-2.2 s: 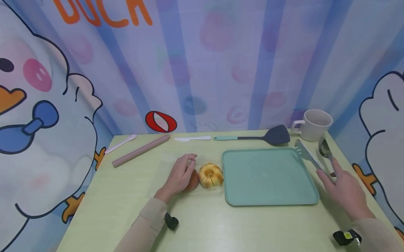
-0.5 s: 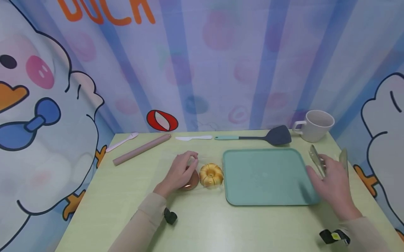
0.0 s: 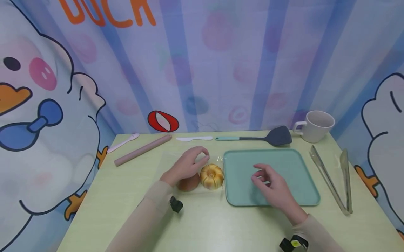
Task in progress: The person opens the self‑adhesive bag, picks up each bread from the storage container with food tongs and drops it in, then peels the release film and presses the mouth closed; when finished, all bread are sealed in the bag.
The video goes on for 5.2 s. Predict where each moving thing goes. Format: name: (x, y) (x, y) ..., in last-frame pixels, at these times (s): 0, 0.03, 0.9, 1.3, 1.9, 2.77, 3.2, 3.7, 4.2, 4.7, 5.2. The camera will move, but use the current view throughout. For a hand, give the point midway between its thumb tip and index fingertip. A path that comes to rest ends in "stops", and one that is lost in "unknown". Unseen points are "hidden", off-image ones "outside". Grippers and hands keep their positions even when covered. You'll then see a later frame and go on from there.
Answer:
clear self-adhesive bag with bread: (198, 178) (198, 178) (201, 179) (201, 179) (202, 174) (213, 171) (209, 167) (207, 159) stops
left hand: (208, 155) (210, 155) (222, 157) (222, 156) (212, 145) (194, 139) (186, 141) (181, 138) (180, 137) (184, 140) (177, 137)
right hand: (248, 168) (245, 169) (214, 183) (213, 185) (217, 175) (230, 153) (225, 149) (222, 140) (220, 137) (219, 139) (227, 136)

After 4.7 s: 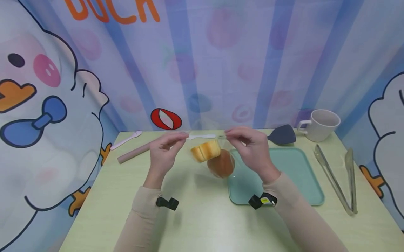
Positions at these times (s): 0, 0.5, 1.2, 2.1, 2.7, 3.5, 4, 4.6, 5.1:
clear self-adhesive bag with bread: (212, 155) (210, 156) (205, 153) (205, 164) (207, 164) (207, 166) (207, 171) stops
left hand: (188, 138) (181, 135) (178, 135) (182, 139) (184, 139) (190, 139) (192, 140) (196, 142) (198, 143)
right hand: (223, 138) (231, 135) (223, 137) (224, 138) (229, 135) (241, 126) (196, 145) (195, 142) (197, 142)

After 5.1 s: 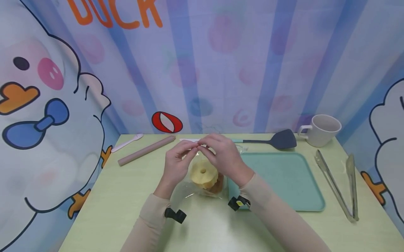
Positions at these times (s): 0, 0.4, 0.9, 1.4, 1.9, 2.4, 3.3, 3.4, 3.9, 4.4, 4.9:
clear self-adhesive bag with bread: (207, 175) (207, 175) (206, 176) (206, 177) (206, 176) (206, 175) (203, 174) (203, 174) (201, 173) (198, 173) (201, 166)
thin release film strip: hidden hidden hidden hidden hidden hidden (213, 142) (214, 142) (224, 142) (236, 135) (267, 126)
left hand: (198, 146) (201, 147) (200, 147) (199, 147) (197, 147) (198, 147) (184, 145) (184, 145) (182, 144) (178, 144) (175, 142)
right hand: (198, 145) (201, 145) (202, 145) (204, 145) (205, 142) (204, 143) (223, 132) (222, 135) (230, 138) (247, 127) (270, 118)

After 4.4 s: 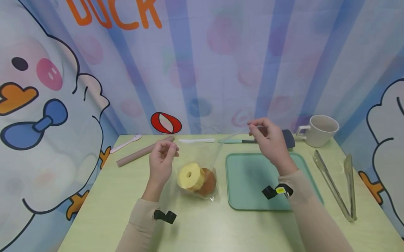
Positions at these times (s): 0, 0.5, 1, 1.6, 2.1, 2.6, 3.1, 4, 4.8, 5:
thin release film strip: (235, 135) (266, 127) (250, 140) (216, 203) (216, 210) (216, 211) (218, 212) (220, 221) (211, 199) (213, 214)
right hand: (246, 127) (268, 118) (252, 138) (222, 192) (219, 199) (222, 198) (216, 187) (211, 189) (207, 209) (206, 206)

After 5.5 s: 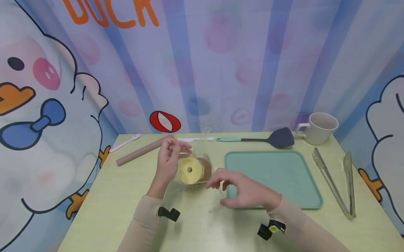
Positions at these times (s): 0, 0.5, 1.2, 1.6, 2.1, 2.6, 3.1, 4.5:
thin release film strip: (220, 195) (220, 165) (211, 166) (211, 166) (204, 173) (211, 172) (210, 199) (219, 235)
right hand: (213, 186) (217, 162) (211, 157) (209, 162) (210, 168) (210, 169) (217, 196) (213, 148)

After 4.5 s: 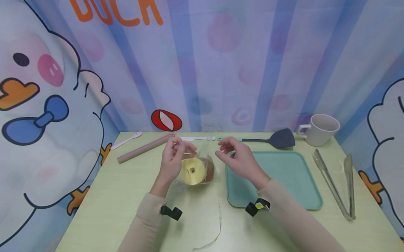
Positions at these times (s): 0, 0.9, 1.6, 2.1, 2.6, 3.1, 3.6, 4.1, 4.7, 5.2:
clear self-adhesive bag with bread: (198, 168) (198, 169) (203, 165) (205, 164) (204, 160) (206, 167) (205, 167) (204, 162) (202, 159) (201, 173)
left hand: (185, 143) (182, 139) (173, 141) (188, 148) (178, 143) (178, 144) (178, 146) (183, 143) (179, 139) (194, 143)
right hand: (215, 147) (212, 152) (221, 145) (223, 143) (227, 137) (230, 142) (233, 142) (231, 145) (227, 140) (203, 147)

